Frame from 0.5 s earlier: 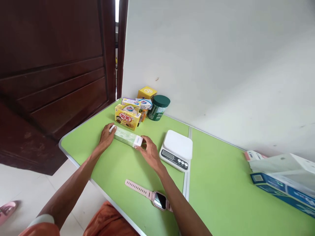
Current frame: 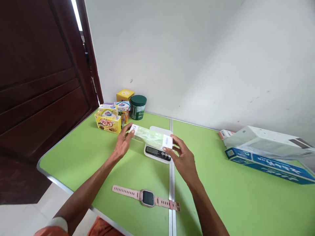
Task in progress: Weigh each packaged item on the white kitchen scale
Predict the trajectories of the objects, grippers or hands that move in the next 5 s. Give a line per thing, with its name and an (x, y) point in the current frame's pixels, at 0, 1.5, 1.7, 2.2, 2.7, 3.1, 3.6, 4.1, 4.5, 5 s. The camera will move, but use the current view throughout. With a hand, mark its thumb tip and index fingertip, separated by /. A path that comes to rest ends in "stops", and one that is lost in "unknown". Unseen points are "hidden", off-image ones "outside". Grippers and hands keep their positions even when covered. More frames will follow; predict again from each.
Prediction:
long pale green and white box: (151, 137) (162, 135) stops
left hand: (134, 130)/(133, 124) (138, 125)/(139, 124) (138, 125)/(139, 125) (139, 126)/(140, 125) (140, 126)/(141, 126) stops
right hand: (163, 146)/(168, 136) (191, 142)/(181, 140) (191, 142)/(180, 141) (190, 142)/(179, 141) stops

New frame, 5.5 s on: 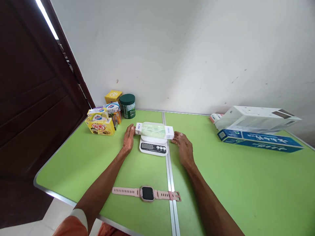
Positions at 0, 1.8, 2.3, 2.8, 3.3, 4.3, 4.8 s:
long pale green and white box: (155, 130) (260, 132) stops
left hand: (132, 126)/(134, 124) (237, 134)/(234, 122) (244, 145)/(229, 124) (156, 136)/(151, 123) (135, 133)/(133, 128) (105, 117)/(92, 108) (99, 119)/(91, 110)
right hand: (180, 132)/(171, 132) (307, 134)/(298, 132) (283, 144)/(312, 147) (195, 134)/(197, 131) (175, 129)/(173, 129) (174, 130)/(172, 130) (144, 118)/(147, 113)

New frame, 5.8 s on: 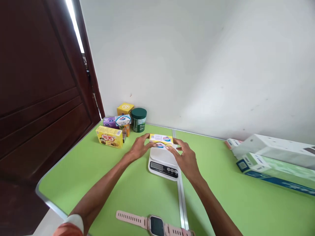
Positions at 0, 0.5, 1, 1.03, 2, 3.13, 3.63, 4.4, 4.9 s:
small yellow and white soap box: (161, 141) (167, 146) stops
left hand: (156, 143)/(154, 137) (163, 147)/(160, 139) (145, 138)/(145, 135) (145, 138)/(146, 135) (147, 139)/(147, 136) (147, 138)/(148, 136) (148, 139)/(148, 136) (152, 141)/(149, 137) (154, 143)/(149, 137)
right hand: (166, 144)/(168, 139) (174, 150)/(175, 144) (192, 152)/(186, 147) (192, 152)/(186, 147) (192, 152)/(183, 147) (190, 152)/(182, 147) (190, 152)/(181, 148) stops

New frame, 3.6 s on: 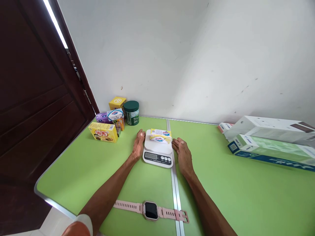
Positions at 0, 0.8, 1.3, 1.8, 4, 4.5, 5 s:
left hand: (141, 131)/(142, 128) (144, 132)/(143, 129) (147, 134)/(143, 129) (153, 136)/(144, 126) (200, 170)/(195, 154) (95, 132)/(84, 128) (96, 129)/(99, 131)

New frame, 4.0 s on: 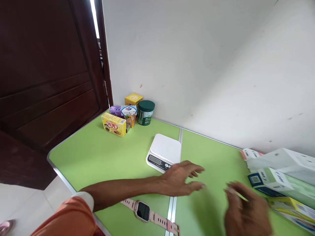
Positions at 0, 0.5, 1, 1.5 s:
yellow snack box with red lettering: (114, 125) (114, 125) (116, 124) (115, 136)
left hand: (207, 189)/(206, 171) (107, 121)/(98, 115) (108, 119)/(110, 121) (111, 139)/(108, 133)
right hand: (231, 188)/(232, 180) (128, 134)/(135, 128) (121, 131)/(126, 128) (127, 143)/(129, 136)

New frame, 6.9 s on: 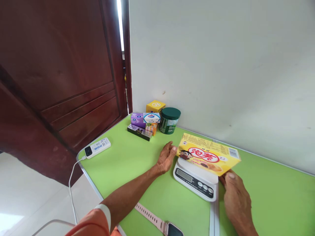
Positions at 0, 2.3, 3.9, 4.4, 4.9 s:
right hand: (228, 172)/(218, 168) (231, 172)/(218, 165) (232, 171)/(213, 161) stops

